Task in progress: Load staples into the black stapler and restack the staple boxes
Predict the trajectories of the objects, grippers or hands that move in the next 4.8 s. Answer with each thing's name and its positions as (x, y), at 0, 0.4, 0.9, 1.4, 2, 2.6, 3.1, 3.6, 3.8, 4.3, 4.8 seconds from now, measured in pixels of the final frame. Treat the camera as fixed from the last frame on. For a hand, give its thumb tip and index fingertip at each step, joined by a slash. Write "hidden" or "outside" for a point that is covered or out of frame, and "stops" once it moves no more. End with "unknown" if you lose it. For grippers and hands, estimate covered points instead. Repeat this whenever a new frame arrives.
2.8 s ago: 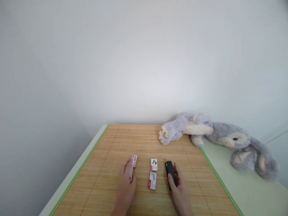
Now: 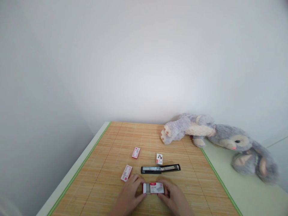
black stapler: (161, 169) (161, 169) (161, 169) (161, 169) (161, 169) (160, 168) (150, 168) (155, 173) (161, 175) (171, 167) (155, 165)
gray and white staple box with red end: (154, 188) (147, 185) (148, 187) (146, 187) (155, 186) (152, 186) (152, 186) (135, 187) (127, 179) (137, 167) (144, 176)
small white box with black picture: (159, 159) (159, 159) (159, 159) (159, 159) (159, 159) (159, 159) (159, 159) (159, 159) (159, 159) (159, 159) (148, 161)
white staple box with red border: (136, 152) (136, 152) (136, 152) (136, 152) (136, 152) (136, 152) (136, 152) (136, 152) (136, 152) (137, 153) (143, 158)
left hand: (144, 196)/(146, 188) (148, 190)/(144, 171) (146, 193)/(143, 175) (145, 193)/(144, 185) (145, 194)/(145, 182) (154, 192)/(150, 172) (156, 193)/(150, 173) (138, 188)/(135, 183) (129, 177)/(126, 168) (138, 167)/(138, 154) (144, 176)/(144, 160)
right hand: (163, 197)/(158, 186) (150, 176)/(149, 171) (146, 173)/(145, 173) (149, 188)/(146, 188) (164, 192)/(160, 183) (176, 171)/(176, 156) (155, 170)/(157, 169) (157, 176)/(156, 173) (164, 178)/(162, 175) (171, 169)/(170, 162) (151, 168)/(148, 158)

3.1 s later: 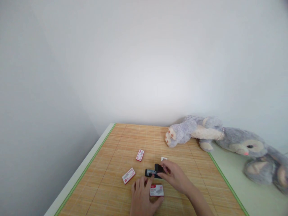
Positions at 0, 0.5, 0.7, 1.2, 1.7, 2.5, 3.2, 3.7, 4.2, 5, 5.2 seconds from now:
black stapler: (155, 172) (159, 176) (166, 179) (176, 171) (160, 168) (157, 176) (134, 170) (128, 168) stops
gray and white staple box with red end: (157, 190) (139, 190) (131, 181) (141, 170) (149, 179) (151, 181) (129, 175) (122, 172) (122, 172) stops
small white box with black picture: (164, 160) (164, 160) (164, 160) (164, 160) (152, 164) (152, 166) (131, 162) (124, 159) stops
white staple box with red border: (140, 155) (140, 155) (140, 155) (141, 155) (147, 161) (147, 162) (126, 160) (120, 158) stops
white staple box with red border: (129, 175) (128, 175) (129, 172) hidden hidden (146, 177) (124, 172) (117, 170) (116, 169) stops
left hand: (161, 198)/(154, 176) (142, 191)/(139, 186) (133, 180)/(130, 170) (142, 169)/(143, 157) (148, 179)/(148, 163) (147, 175)/(149, 162) (125, 171)/(126, 160) (119, 169)/(121, 159) (118, 169)/(120, 159) (152, 188)/(154, 172) (154, 191)/(157, 174)
right hand: (160, 174)/(162, 173) (162, 180)/(161, 177) (169, 182)/(167, 179) (176, 173)/(175, 166) (156, 172)/(153, 160) (156, 190)/(157, 180) (135, 187)/(137, 170) (128, 183)/(132, 165) (126, 182)/(130, 164) (167, 198)/(169, 181) (165, 197)/(168, 180)

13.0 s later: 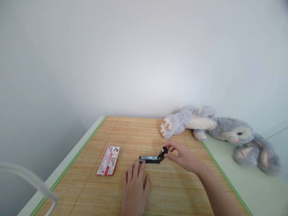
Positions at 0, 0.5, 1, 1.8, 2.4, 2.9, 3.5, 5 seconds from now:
black stapler: (154, 158) (160, 160) (160, 160) (160, 160) (160, 160) (160, 160) (160, 160) (163, 165)
gray and white staple box with red end: (111, 167) (112, 166) (153, 182) (154, 181) (146, 182) (148, 183) (155, 184) (154, 182)
left hand: (145, 176)/(146, 161) (115, 174)/(112, 162) (145, 189)/(149, 171) (142, 183)/(141, 166) (143, 191)/(145, 178) (142, 190)/(144, 178) (150, 189)/(150, 178) (148, 173)/(148, 165)
right hand: (165, 155)/(163, 150) (182, 175)/(179, 169) (161, 181)/(158, 186) (161, 183)/(159, 168) (150, 183)/(148, 184) (156, 183)/(155, 186) (159, 192)/(155, 181) (179, 168)/(175, 155)

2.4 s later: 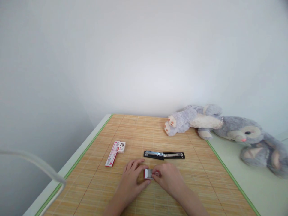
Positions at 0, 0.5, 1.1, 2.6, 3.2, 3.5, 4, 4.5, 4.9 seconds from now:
black stapler: (164, 155) (164, 155) (164, 155) (167, 160) (156, 160) (156, 160) (171, 166) (165, 167) (166, 167)
gray and white staple box with red end: (151, 174) (153, 175) (159, 176) (158, 174) (158, 174) (158, 174) (161, 172) (159, 173) (159, 171)
left hand: (148, 182)/(150, 170) (147, 180)/(148, 170) (155, 180)/(155, 170) (152, 166)/(152, 159) (153, 167)/(154, 159) (149, 165)/(151, 157) (152, 185)/(163, 172) (161, 182)/(164, 167) (115, 161)/(110, 154)
right hand: (155, 175)/(153, 176) (160, 175)/(160, 178) (163, 183)/(159, 173) (183, 163)/(179, 151) (156, 160)/(156, 160) (156, 164)/(155, 160) (169, 163)/(170, 161) (164, 163)/(164, 162) (171, 162)/(166, 160)

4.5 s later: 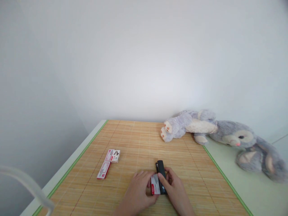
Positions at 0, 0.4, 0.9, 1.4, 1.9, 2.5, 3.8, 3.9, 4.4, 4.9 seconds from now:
small white box with black picture: (115, 155) (115, 155) (115, 155) (115, 155) (115, 155) (115, 155) (118, 155) (117, 155) (153, 164) (154, 166)
white staple box with red border: (109, 155) (109, 155) (109, 155) (109, 155) (108, 162) (134, 168) (158, 180) (158, 180) (156, 182) (156, 182)
white staple box with red border: (104, 170) (103, 170) (154, 182) (156, 181) (157, 182) (157, 182) hidden hidden hidden hidden
left hand: (157, 196)/(160, 177) (108, 173)/(102, 166) (159, 195)/(147, 169) (159, 195)/(154, 168) (103, 172)/(106, 159) (135, 175)/(130, 163) (122, 155)/(120, 150) (119, 152)/(118, 150) (154, 162)/(156, 159) (155, 174)/(150, 163)
right hand: (160, 174)/(161, 171) (167, 171)/(163, 169) (167, 173)/(163, 169) (167, 173)/(163, 169) (167, 173)/(163, 169) (167, 173)/(163, 169) (170, 173)/(166, 168) (167, 175)/(165, 167) (157, 196)/(161, 168) (161, 193)/(158, 169)

